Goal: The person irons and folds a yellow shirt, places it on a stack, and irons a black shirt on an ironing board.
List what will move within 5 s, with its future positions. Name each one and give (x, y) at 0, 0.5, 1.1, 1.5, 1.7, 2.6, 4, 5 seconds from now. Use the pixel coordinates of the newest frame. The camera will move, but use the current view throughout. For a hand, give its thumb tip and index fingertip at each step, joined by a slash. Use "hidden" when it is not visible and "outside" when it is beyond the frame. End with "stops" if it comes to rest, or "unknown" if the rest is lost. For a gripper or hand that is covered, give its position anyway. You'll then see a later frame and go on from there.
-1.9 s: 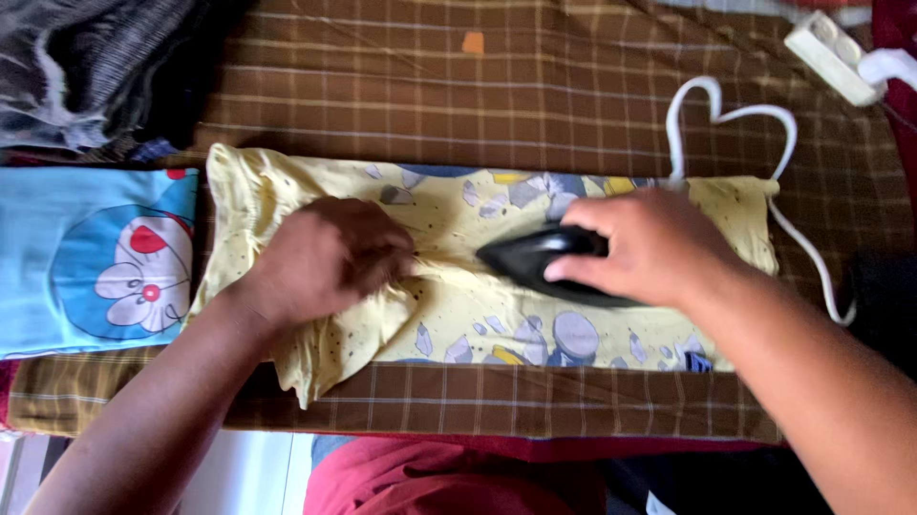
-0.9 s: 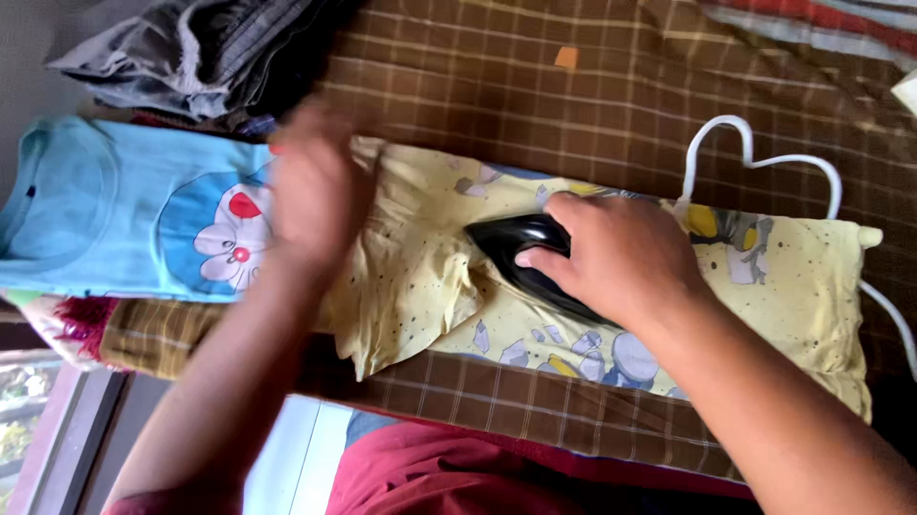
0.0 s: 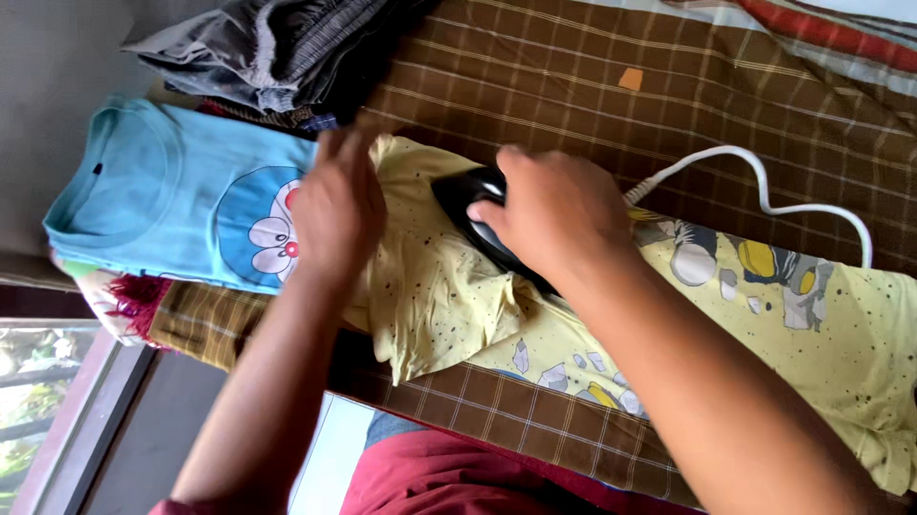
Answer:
black electric iron: (502, 229) (472, 209) (439, 209) (441, 202) (443, 207) (426, 178) (443, 205) (834, 394)
yellow printed shirt: (587, 293) (576, 286) (567, 278) (565, 281) (570, 286) (571, 298) stops
left hand: (367, 167)/(388, 133) (365, 129)/(374, 119) (360, 127)/(372, 118) (371, 128)/(372, 115) (375, 126)/(373, 122) (271, 71)/(279, 55) (375, 144)/(361, 81) (449, 234)/(433, 161)
right hand: (484, 217)/(516, 193) (457, 192)/(487, 175) (417, 194)/(449, 178) (412, 172)/(446, 164) (412, 180)/(453, 179) (393, 128)/(440, 123) (418, 167)/(450, 147) (831, 348)/(885, 378)

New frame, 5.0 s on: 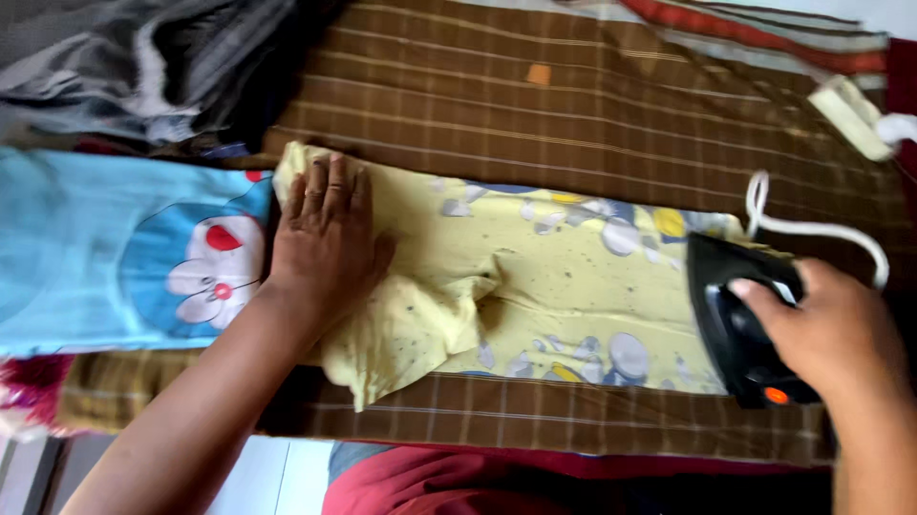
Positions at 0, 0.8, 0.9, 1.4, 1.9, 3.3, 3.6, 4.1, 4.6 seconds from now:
black electric iron: (748, 322) (739, 330) (753, 307) (786, 266) (766, 251) (772, 265) (764, 266) (792, 261) (727, 278)
left hand: (392, 241)/(362, 169) (504, 272)/(479, 185) (502, 273)/(480, 183) (507, 272)/(484, 184) (506, 274)/(483, 184) (501, 272)/(477, 185) (502, 277)/(481, 186) (501, 272)/(476, 186) (467, 235)/(461, 176)
right hand: (740, 284)/(782, 300) (732, 291)/(776, 305) (752, 263)/(798, 277) (787, 217)/(830, 244) (764, 202)/(794, 225) (843, 174)/(830, 191) (771, 221)/(806, 219) (785, 247)/(828, 205) (713, 272)/(753, 222)

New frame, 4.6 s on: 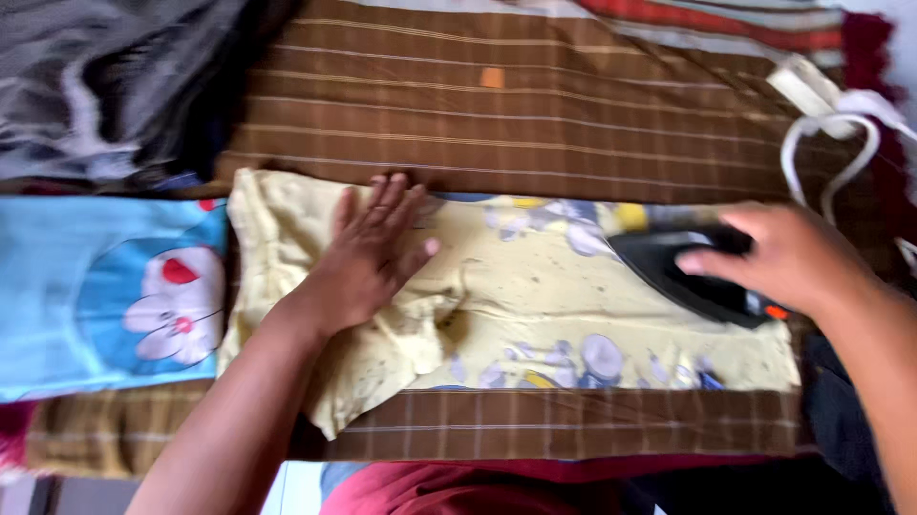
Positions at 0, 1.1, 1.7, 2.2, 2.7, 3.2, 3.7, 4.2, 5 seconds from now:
black electric iron: (698, 272) (691, 279) (691, 279) (691, 279) (691, 279) (691, 279) (691, 279) (692, 267) (349, 260)
left hand: (432, 249)/(424, 189) (366, 289)/(363, 210) (294, 180)/(288, 167) (282, 221)/(245, 153) (270, 241)/(220, 162) (260, 245)/(193, 176) (262, 233)/(205, 189) (249, 252)/(190, 193) (247, 247)/(189, 195)
right hand: (682, 267)/(721, 213) (418, 253)/(425, 172) (434, 233)/(447, 185) (359, 272)/(361, 219) (320, 234)/(280, 184) (315, 192)/(280, 166) (315, 271)/(335, 198) (678, 245)/(694, 212) (344, 229)/(372, 201)

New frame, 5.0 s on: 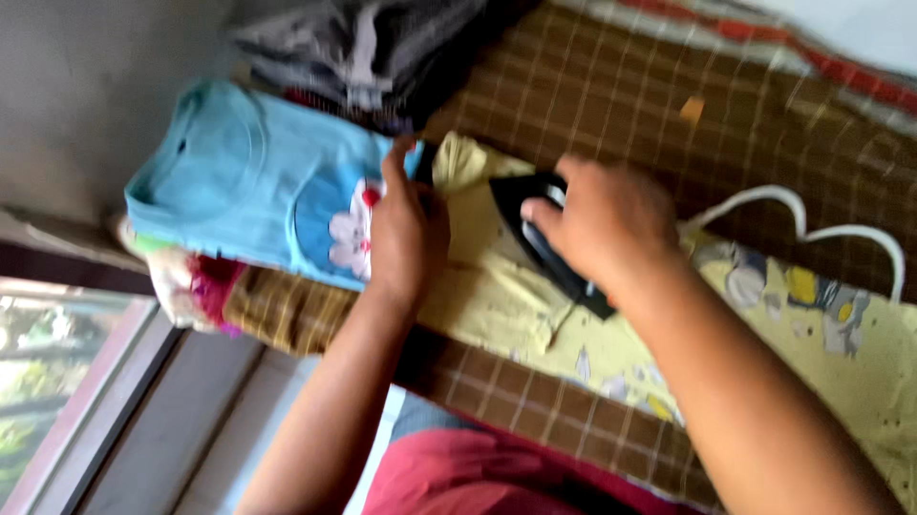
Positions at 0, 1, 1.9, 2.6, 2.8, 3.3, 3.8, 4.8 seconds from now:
black electric iron: (556, 236) (519, 214) (524, 223) (508, 249) (487, 251) (516, 252) (496, 203) (570, 234)
left hand: (434, 201)/(410, 144) (440, 212)/(406, 145) (421, 241)/(421, 173) (383, 224)/(382, 183) (347, 227)/(330, 172) (508, 290)/(443, 216) (512, 310)/(469, 230) (505, 311)/(483, 235)
right hand: (531, 210)/(558, 193) (502, 187)/(526, 177) (495, 219)/(509, 203) (488, 247)/(494, 229) (461, 250)/(476, 232) (481, 229)/(501, 234) (474, 189)/(502, 159) (544, 205)/(575, 190)

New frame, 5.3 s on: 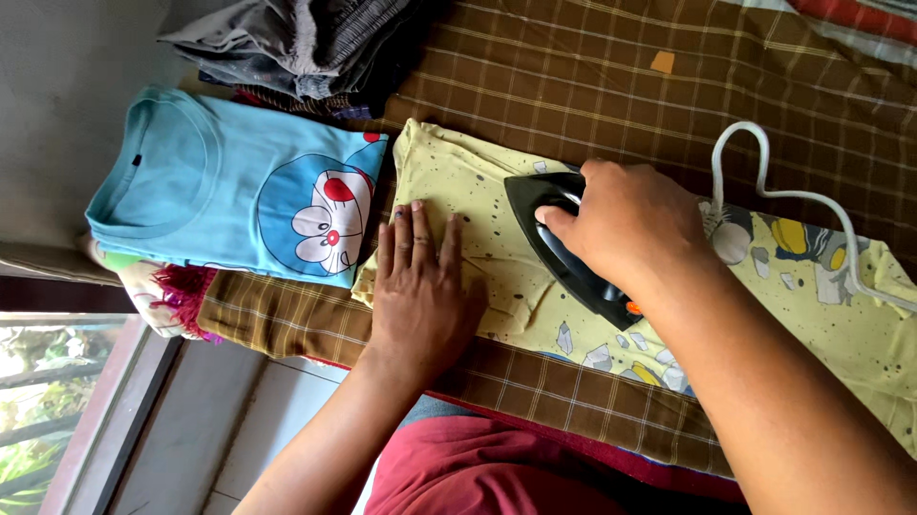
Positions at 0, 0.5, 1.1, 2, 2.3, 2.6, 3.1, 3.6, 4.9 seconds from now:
black electric iron: (576, 240) (592, 251) (698, 320) (754, 341) outside (905, 355) outside outside outside
left hand: (483, 282)/(450, 217) (530, 229)/(508, 164) (567, 254)/(507, 167) (570, 267)/(500, 165) (569, 267)/(503, 167) (570, 269)/(502, 168) (567, 273)/(505, 170) (568, 268)/(507, 166) (571, 266)/(515, 167)
right hand: (556, 208)/(589, 188) (568, 221)/(603, 206) (670, 297)/(721, 311) (722, 318)/(753, 314) outside (880, 304)/outside outside (905, 367)/outside (870, 323)/(852, 295)

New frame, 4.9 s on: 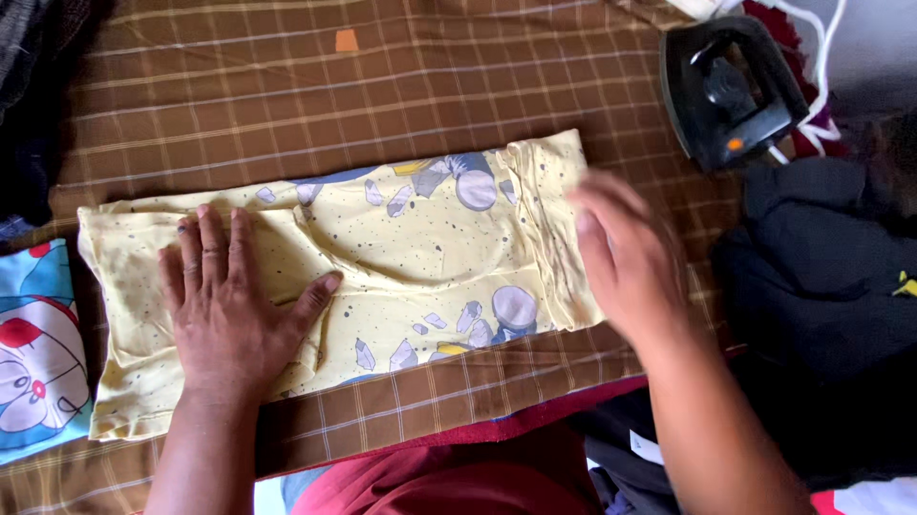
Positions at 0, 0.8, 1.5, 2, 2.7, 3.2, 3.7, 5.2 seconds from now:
black electric iron: (731, 90) (731, 90) (716, 91) (647, 218) (555, 253) (540, 235) (551, 235) (575, 288)
yellow printed shirt: (365, 279) (360, 282) (362, 274) (371, 285) (344, 282) stops
left hand: (336, 282)/(235, 208) (515, 154)/(509, 160) (582, 252)/(554, 156) (558, 336)/(554, 336) (492, 148)/(486, 150) (483, 145)/(479, 148) (476, 142)/(475, 135) (528, 221)/(517, 158)
right hand: (586, 216)/(570, 196) (509, 317)/(539, 240) (723, 50)/(765, 20) (640, 168)/(635, 124) (559, 218)/(555, 181) (539, 197)/(543, 160) (553, 196)/(563, 159) (591, 264)/(605, 213)

